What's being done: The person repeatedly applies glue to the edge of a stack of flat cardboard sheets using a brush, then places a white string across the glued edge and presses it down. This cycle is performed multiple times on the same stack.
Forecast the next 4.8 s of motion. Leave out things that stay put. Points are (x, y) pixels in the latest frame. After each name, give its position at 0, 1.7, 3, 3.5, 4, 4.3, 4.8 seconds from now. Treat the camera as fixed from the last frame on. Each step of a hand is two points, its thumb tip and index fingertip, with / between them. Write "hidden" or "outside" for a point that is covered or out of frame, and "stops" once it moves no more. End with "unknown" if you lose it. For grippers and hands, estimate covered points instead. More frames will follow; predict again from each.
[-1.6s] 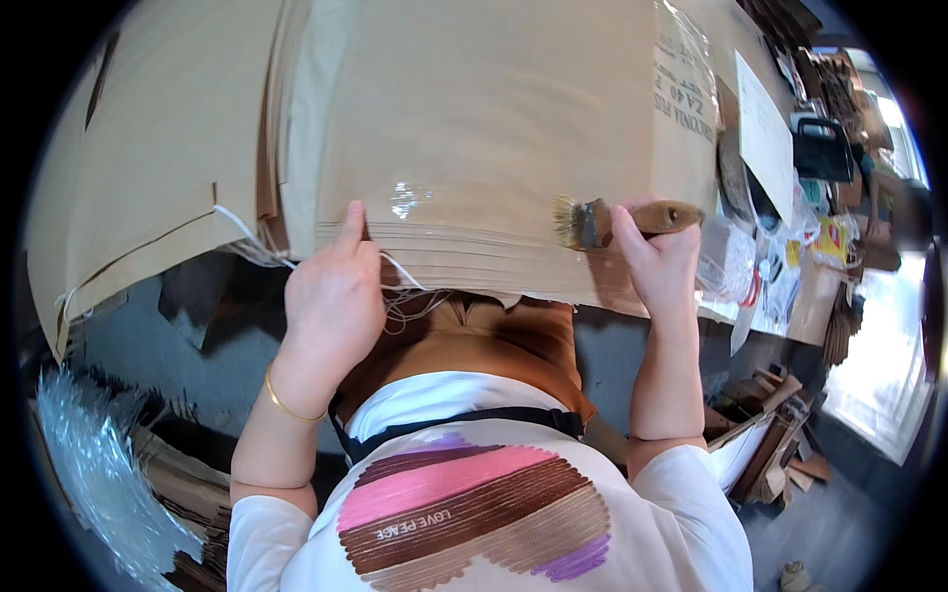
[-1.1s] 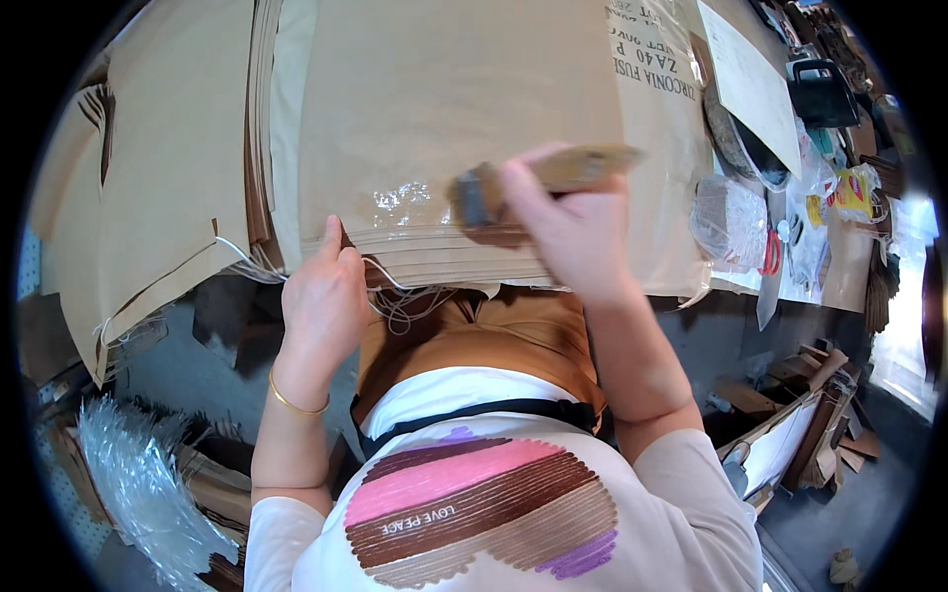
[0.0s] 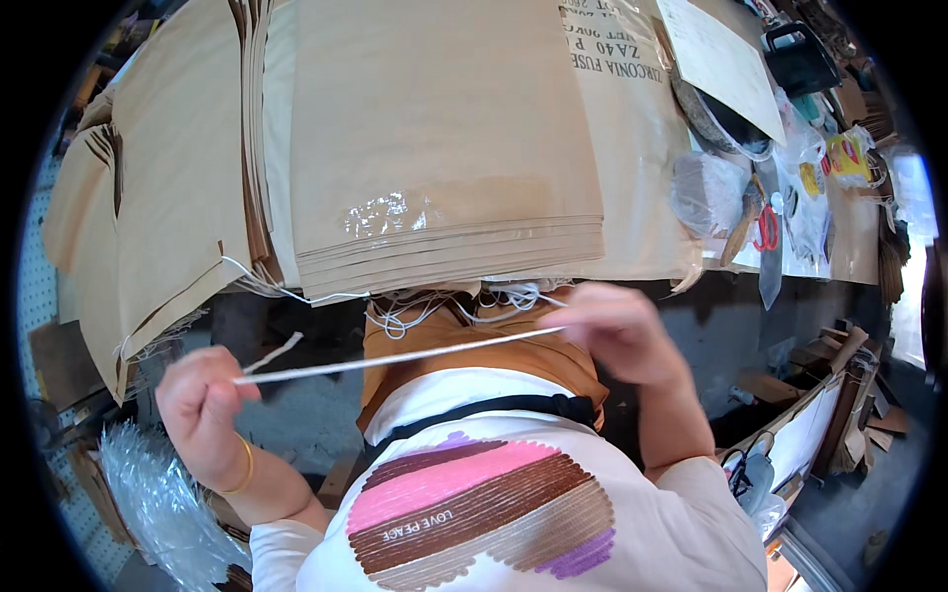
wooden-handled glue brush: (744, 222) (744, 222) (744, 222) (744, 222) (741, 219) (754, 264) (679, 271)
brown paper sheet: (441, 115) (432, 110) (263, 106) (183, 191) stops
white string: (400, 357) hidden (397, 221) (248, 288) (254, 283) stops
left hand: (235, 375)/(249, 374) (331, 213)/(316, 201) (186, 312)/(199, 319) (116, 310)/(104, 320) (409, 334)/(404, 332) (481, 307)/(473, 281) (471, 319)/(474, 312)
right hand: (564, 336)/(545, 329) (559, 177)/(565, 160) (458, 186)/(458, 154) (352, 335)/(321, 295) (742, 245)/(738, 215) (771, 254)/(773, 263) (688, 253)/(690, 249)

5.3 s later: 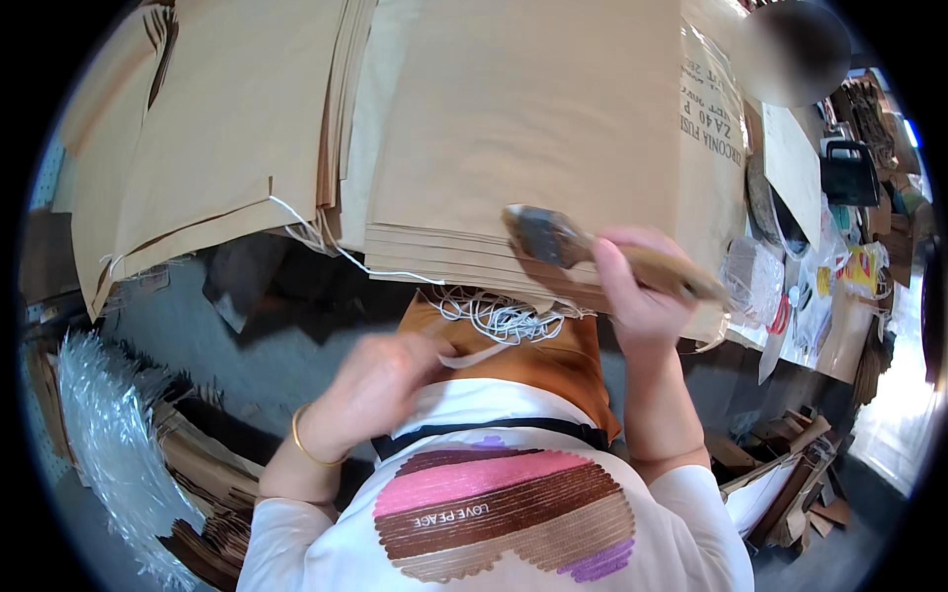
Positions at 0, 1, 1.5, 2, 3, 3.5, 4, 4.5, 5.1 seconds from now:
wooden-handled glue brush: (607, 256) (612, 229) (677, 246) (801, 290) (766, 305) stops
white string: (474, 357) (449, 269) (448, 270) (456, 286) (553, 215) (553, 220) (620, 249) (678, 280) (673, 237)
left hand: (428, 369)/(444, 351) (402, 271)/(404, 266) (404, 273)/(405, 267) (418, 280)/(405, 282) (413, 198)/(411, 190) (416, 206)/(428, 187) (432, 193)/(416, 185) (473, 249)/(418, 162) (436, 209)/(402, 160)
right hand: (602, 238)/(605, 235) (568, 198)/(586, 213) (663, 231)/(667, 236) (795, 292)/(802, 280) (668, 259)/(669, 261) (642, 252)/(661, 255) (638, 230)/(642, 223) (593, 253)/(641, 210) (667, 230)/(687, 214)

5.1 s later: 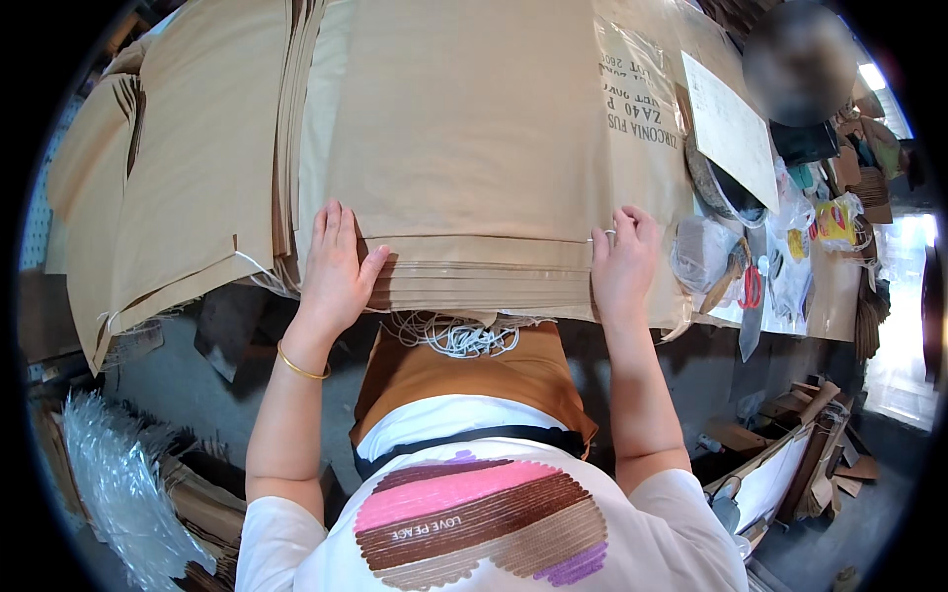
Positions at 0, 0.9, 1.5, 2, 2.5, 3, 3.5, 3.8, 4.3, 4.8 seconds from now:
wooden-handled glue brush: (724, 278) (724, 278) (726, 278) (778, 222) (764, 204) (632, 240) (432, 231) (462, 226) (569, 222) (690, 244)
brown paper sheet: (467, 121) (193, 154) (214, 141) stops
white string: (609, 232) (285, 239) (252, 258) stops
white string: hidden hidden hidden hidden (459, 363) (385, 317) (393, 310) (388, 306) (373, 301) (376, 302)
left hand: (379, 247)/(344, 207) (111, 294)/(114, 300) (364, 354)/(355, 359) (437, 352)/(442, 349) (433, 383)/(439, 379) (361, 344)/(366, 324) (357, 315)/(355, 303) (355, 311)/(353, 302) (353, 295)/(345, 304) (354, 297)/(345, 302)
right hand: (604, 227)/(622, 207) (284, 221)/(281, 192) (728, 303)/(728, 268) (778, 213)/(773, 219) (759, 191)/(757, 215) (640, 241)/(648, 229) (414, 240)/(412, 228) (438, 228)/(445, 227) (566, 221)/(586, 234) (707, 228)/(703, 228)

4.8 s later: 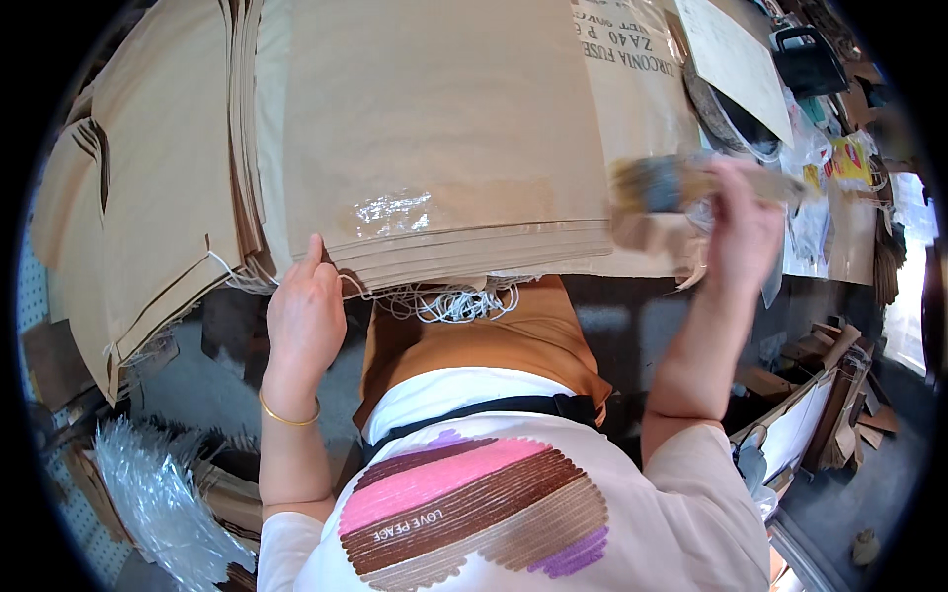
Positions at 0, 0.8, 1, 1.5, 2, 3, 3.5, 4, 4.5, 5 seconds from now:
wooden-handled glue brush: (702, 182) (748, 225) stops
brown paper sheet: (441, 115) (441, 115) (441, 115) (441, 115) (437, 115) (431, 68) stops
white string: (353, 283) (478, 394) (476, 215) (464, 195) (467, 201) (633, 230) (599, 193) (584, 188) stops
left hand: (333, 279)/(325, 286) (330, 437)/(329, 416) (283, 260)/(289, 245) (324, 225)/(317, 216) (332, 239)/(344, 215) (379, 245)/(309, 190) (330, 228)/(302, 194) (338, 229)/(304, 196) stops
right hand: (720, 163)/(715, 163) (624, 366)/(608, 366) (659, 222)/(650, 207) (590, 201)/(602, 200) (576, 186)/(594, 188) (534, 208)/(583, 155) (613, 184)/(622, 163) (591, 185)/(609, 169) (586, 182)/(601, 167) (594, 180)/(612, 171)

